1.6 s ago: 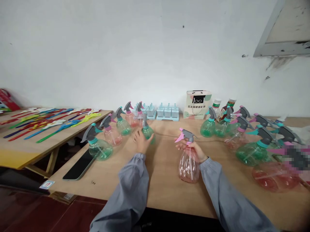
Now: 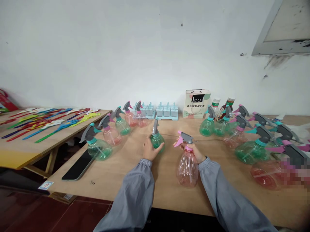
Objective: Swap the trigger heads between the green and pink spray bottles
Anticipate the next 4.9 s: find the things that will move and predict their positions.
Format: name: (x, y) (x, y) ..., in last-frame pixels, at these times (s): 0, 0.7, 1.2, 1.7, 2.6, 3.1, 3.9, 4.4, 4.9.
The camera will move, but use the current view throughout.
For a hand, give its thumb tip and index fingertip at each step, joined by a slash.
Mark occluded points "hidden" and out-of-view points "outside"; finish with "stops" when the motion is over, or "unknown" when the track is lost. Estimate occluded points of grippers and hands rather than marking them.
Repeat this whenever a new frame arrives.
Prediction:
pink spray bottle: (187, 164) (186, 160) (209, 139) (219, 135) stops
green spray bottle: (156, 138) (156, 138) (156, 138) (156, 139) (179, 152) (180, 153) (185, 161) (185, 166) (184, 166)
pink spray bottle: (141, 117) (141, 117) (141, 117) (141, 117) (141, 117) (140, 116) (151, 140) (153, 143) (153, 143)
left hand: (162, 143)/(152, 135) (162, 143)/(152, 135) (162, 143)/(152, 134) (161, 143)/(153, 134) (168, 146)/(165, 135) (145, 118)/(143, 112) (158, 143)/(156, 136) (160, 147)/(159, 139) (160, 147)/(159, 139)
right hand: (184, 144)/(175, 140) (187, 140)/(180, 138) (209, 130)/(211, 127) (216, 125)/(224, 121) (174, 144)/(181, 130) (176, 145)/(179, 131) (186, 141)/(177, 136) (185, 142)/(176, 140) (184, 145)/(175, 143)

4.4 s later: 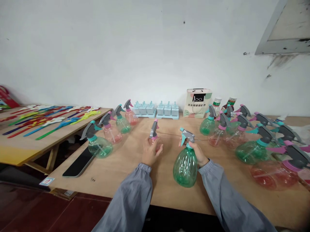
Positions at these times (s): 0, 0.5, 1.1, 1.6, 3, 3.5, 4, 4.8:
green spray bottle: (186, 164) (185, 165) (184, 166) (184, 168) (231, 149) stops
pink spray bottle: (154, 141) (153, 141) (153, 141) (153, 141) (153, 141) (153, 140) (166, 144) (182, 149)
left hand: (161, 145)/(159, 138) (161, 145)/(160, 138) (161, 145)/(159, 138) (160, 145)/(159, 138) (160, 145)/(159, 138) (160, 145)/(159, 138) (170, 155)/(173, 143) (105, 139)/(78, 144)
right hand: (186, 141)/(177, 139) (185, 144)/(176, 142) (186, 143)/(177, 142) (185, 144)/(176, 141) (235, 138)/(242, 136) (232, 137)/(243, 134) (185, 146)/(190, 136) (176, 142)/(181, 130)

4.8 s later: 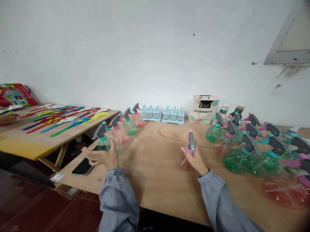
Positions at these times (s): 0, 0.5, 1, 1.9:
pink spray bottle: (189, 155) (192, 157) (191, 169) (190, 172)
green spray bottle: (105, 143) (122, 145) (137, 144) (161, 141)
left hand: (114, 140)/(89, 143) (131, 146)/(119, 142) unknown
right hand: (182, 148)/(187, 136) (193, 145)/(191, 143) (190, 151)/(185, 143) (190, 155)/(184, 143)

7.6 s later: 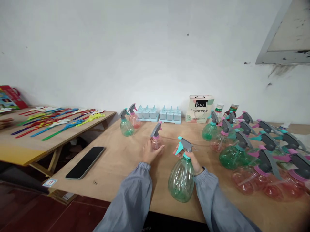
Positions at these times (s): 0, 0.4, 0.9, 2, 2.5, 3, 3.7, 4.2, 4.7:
green spray bottle: (182, 176) (181, 175) (180, 166) (192, 151) (193, 135) (195, 128) stops
pink spray bottle: (156, 140) (156, 140) (155, 141) hidden (157, 141) (156, 141) (166, 147) (181, 158) (181, 158)
right hand: (183, 152)/(175, 147) (184, 152)/(178, 149) (185, 147)/(178, 145) (189, 153)/(197, 143) (188, 140)/(198, 136) (189, 132)/(200, 129) (178, 148)/(185, 138) (177, 147)/(180, 136) (177, 152)/(182, 137)

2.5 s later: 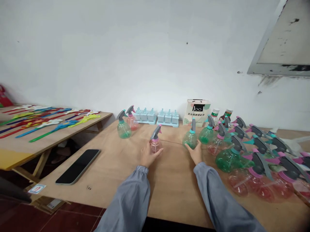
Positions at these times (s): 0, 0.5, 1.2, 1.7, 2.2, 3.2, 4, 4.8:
green spray bottle: (191, 138) (193, 131) stops
pink spray bottle: (155, 144) (155, 144) (165, 150) (180, 161) (180, 161) hidden (185, 169) (184, 167)
green spray bottle: (124, 128) (124, 128) (124, 128) (124, 127) (127, 130) (160, 150) stops
left hand: (162, 149)/(152, 140) (162, 149)/(153, 139) (167, 154)/(164, 145) (133, 130)/(122, 126) (135, 133)/(126, 128) (165, 154)/(157, 143) stops
right hand: (186, 143)/(196, 139) (187, 135)/(197, 133) (177, 151)/(183, 141) (177, 150)/(179, 139) (177, 155)/(181, 140) unknown

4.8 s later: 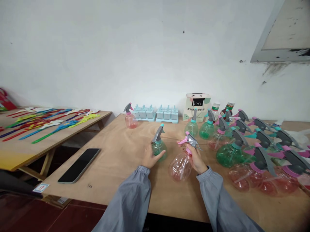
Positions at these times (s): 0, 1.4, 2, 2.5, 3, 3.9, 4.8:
pink spray bottle: (182, 163) (200, 141) (198, 139) stops
green spray bottle: (158, 147) (159, 147) (163, 150) (175, 158) (176, 157) (182, 158) (183, 169)
pink spray bottle: (131, 119) (131, 119) (131, 119) (131, 119) (130, 116) (150, 135) (151, 143)
left hand: (163, 151)/(155, 139) (163, 150)/(156, 140) (166, 154)/(161, 142) (155, 141)/(154, 132) (136, 116)/(131, 113) (157, 139)/(156, 132) (156, 146)/(158, 140)
right hand: (186, 143)/(182, 144) (193, 142)/(202, 136) (186, 149)/(193, 140) (176, 150)/(182, 136) (173, 154)/(181, 138) (183, 148)/(181, 143) (189, 144)/(178, 142)

